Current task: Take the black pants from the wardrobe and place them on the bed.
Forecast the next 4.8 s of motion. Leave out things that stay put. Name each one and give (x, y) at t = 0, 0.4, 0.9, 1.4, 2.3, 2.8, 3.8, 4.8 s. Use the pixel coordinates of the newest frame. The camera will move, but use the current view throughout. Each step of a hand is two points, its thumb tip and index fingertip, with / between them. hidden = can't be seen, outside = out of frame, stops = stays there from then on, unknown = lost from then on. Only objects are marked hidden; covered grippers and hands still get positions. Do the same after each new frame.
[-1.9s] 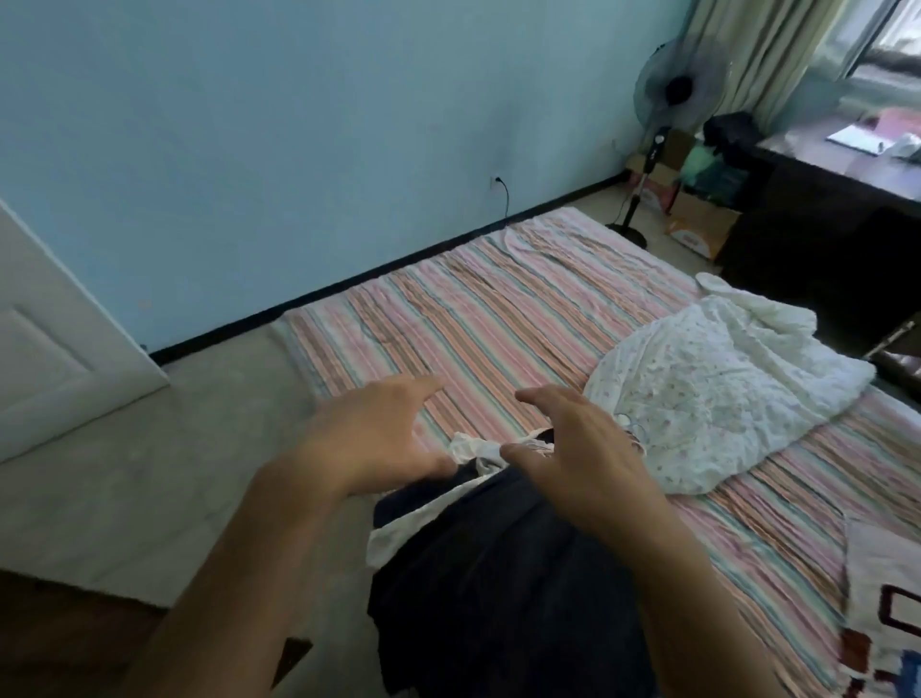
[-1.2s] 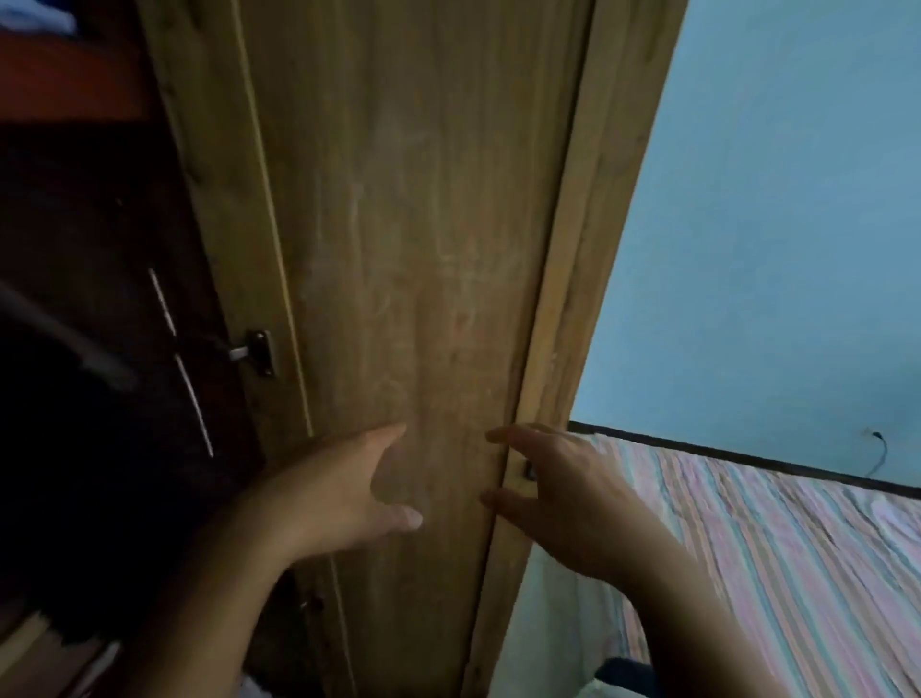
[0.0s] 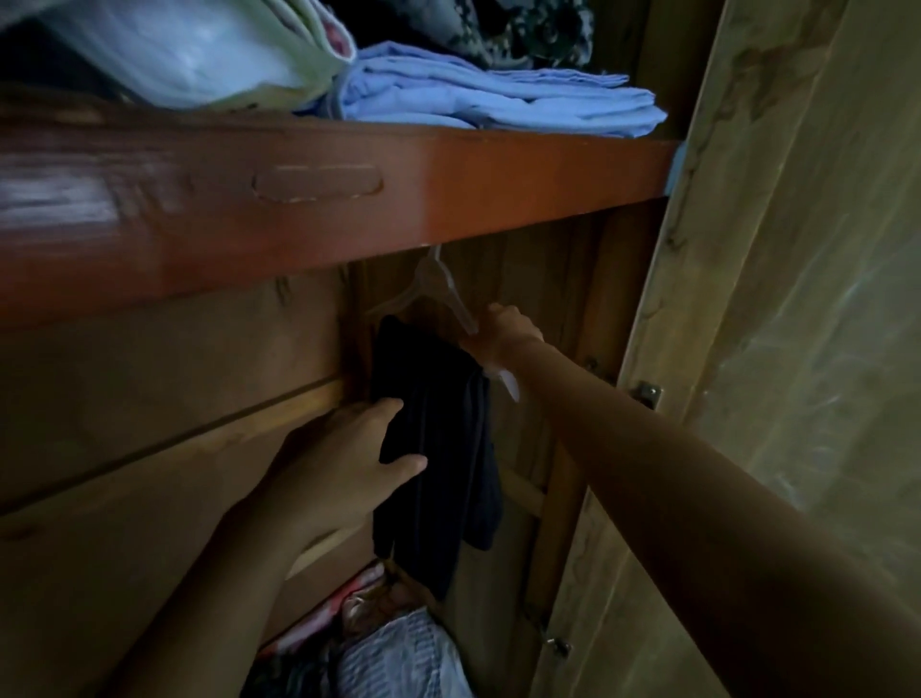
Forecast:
black pants on a clear plastic hanger: (435, 432) (438, 433) (482, 465) (582, 572) hidden hidden hidden hidden
left hand: (428, 445)/(408, 382) (418, 449)/(392, 379) (449, 397)/(421, 336) (524, 403)/(514, 351) outside outside unknown
right hand: (464, 335)/(484, 323) (490, 333)/(487, 325) (519, 346)/(531, 367) (672, 432)/(702, 487) unknown

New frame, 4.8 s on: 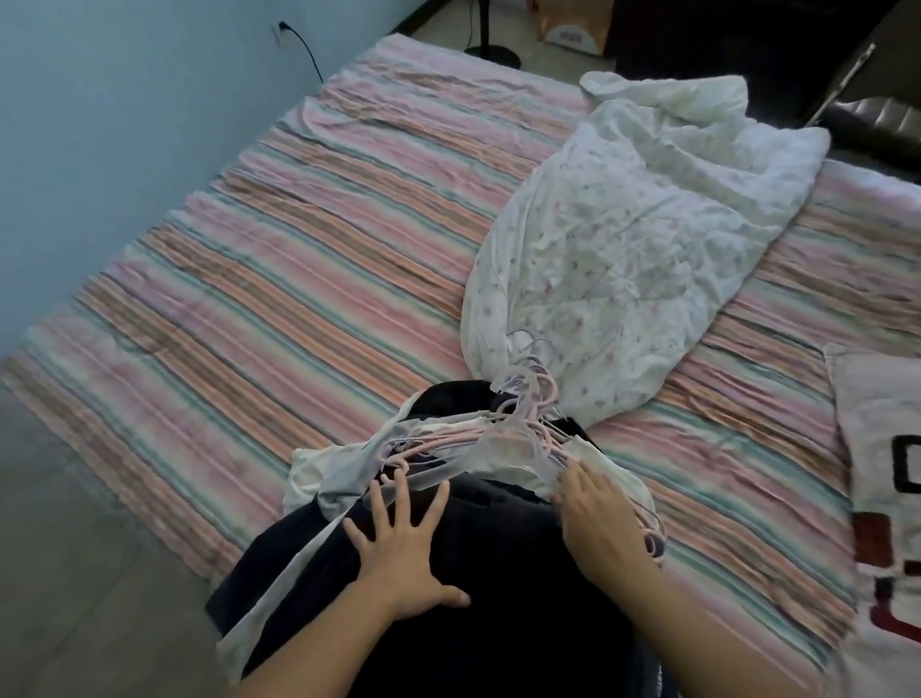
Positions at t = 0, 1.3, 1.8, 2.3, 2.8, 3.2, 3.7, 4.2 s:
black pants on a clear plastic hanger: (489, 597) outside outside outside outside (478, 637) (478, 638) outside
left hand: (470, 599)/(444, 479) (375, 649)/(371, 521) outside outside (424, 572)/(416, 530) (435, 507)/(430, 475) (439, 513)/(429, 467) (411, 558)/(412, 547)
right hand: (560, 502)/(566, 492) (490, 600)/(493, 586) outside outside (593, 633)/(601, 565) (562, 567)/(583, 532) (559, 560)/(585, 531) (584, 605)/(610, 616)

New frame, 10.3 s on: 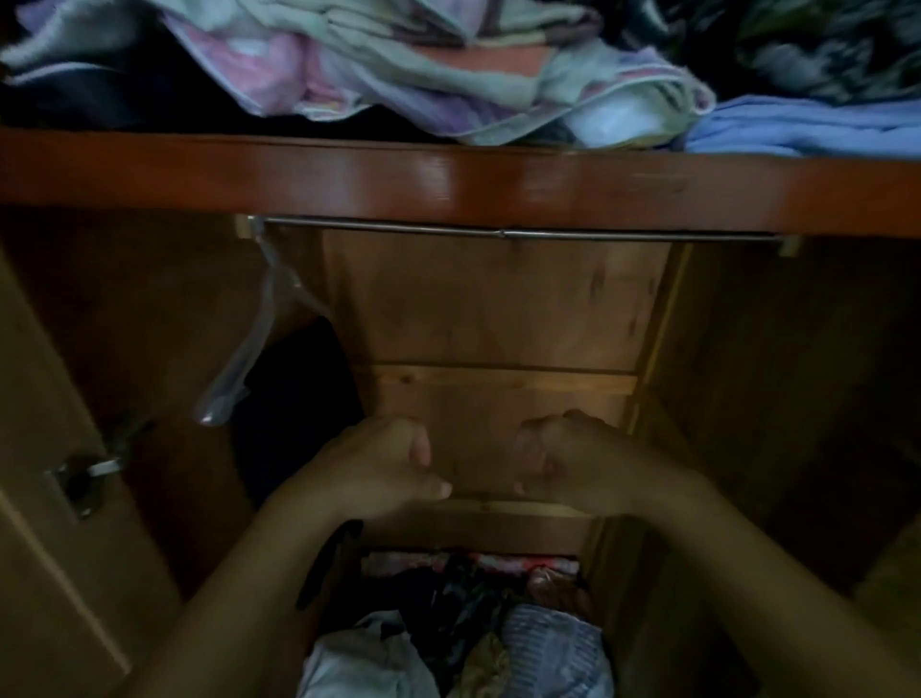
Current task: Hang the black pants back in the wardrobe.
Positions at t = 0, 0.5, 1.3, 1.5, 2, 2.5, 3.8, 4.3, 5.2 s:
left hand: (456, 488)/(433, 471) (691, 535)/(699, 482) unknown
right hand: (508, 484)/(506, 450) (703, 543)/(701, 494) unknown

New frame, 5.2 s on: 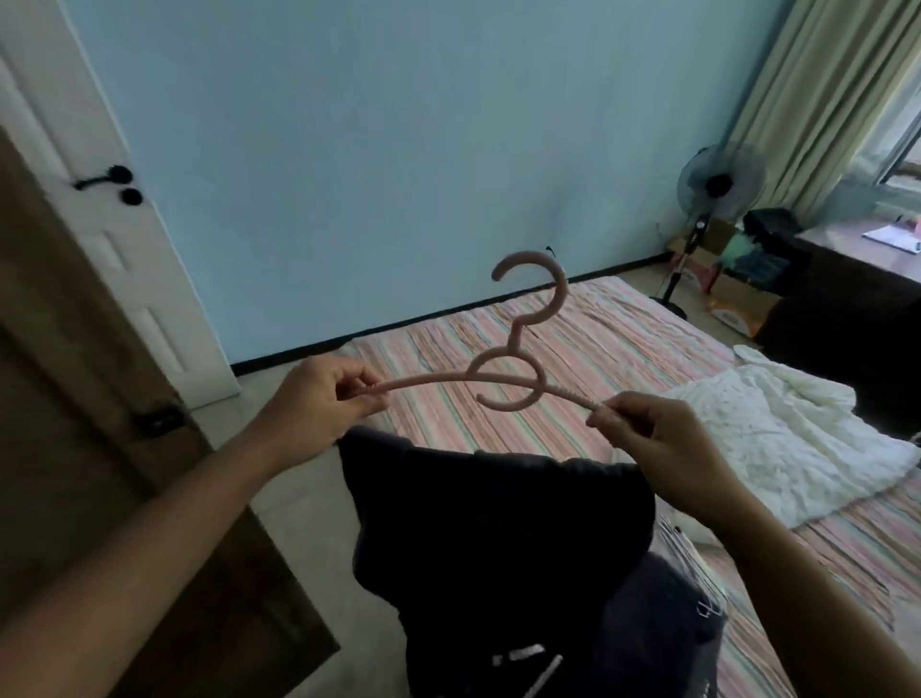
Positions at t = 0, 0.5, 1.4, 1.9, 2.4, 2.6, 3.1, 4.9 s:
black pants on a pink plastic hanger: (497, 540) (254, 561) outside hidden hidden hidden hidden hidden
left hand: (389, 398)/(386, 395) outside unknown
right hand: (592, 415)/(588, 428) (318, 357)/(314, 372) unknown

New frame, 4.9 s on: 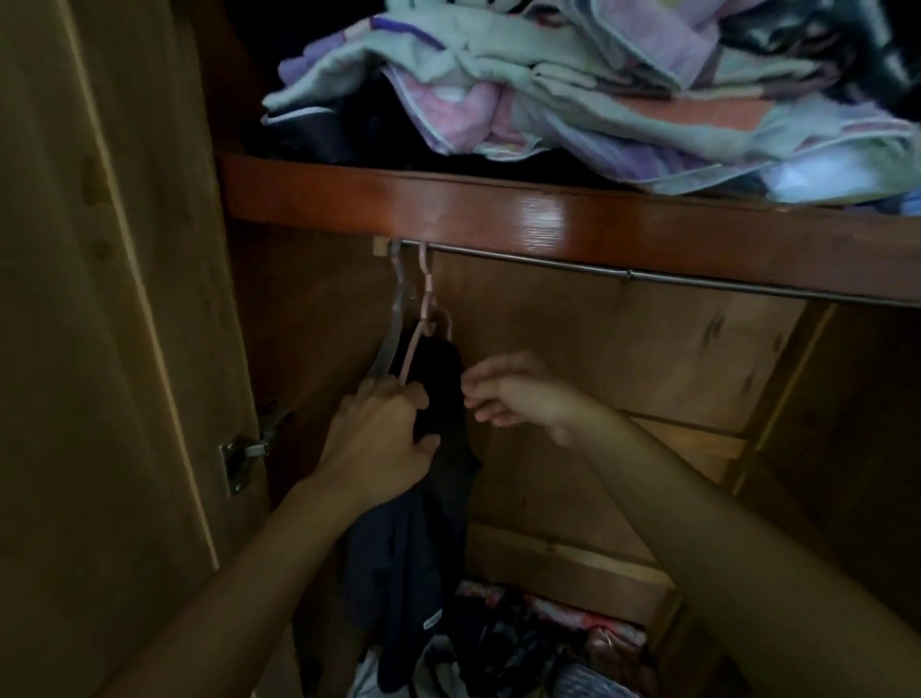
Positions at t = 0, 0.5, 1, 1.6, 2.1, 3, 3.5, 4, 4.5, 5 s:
left hand: (438, 433)/(427, 400) (690, 599)/(669, 516) outside outside unknown
right hand: (464, 385)/(458, 382) (728, 624)/(726, 575) outside unknown

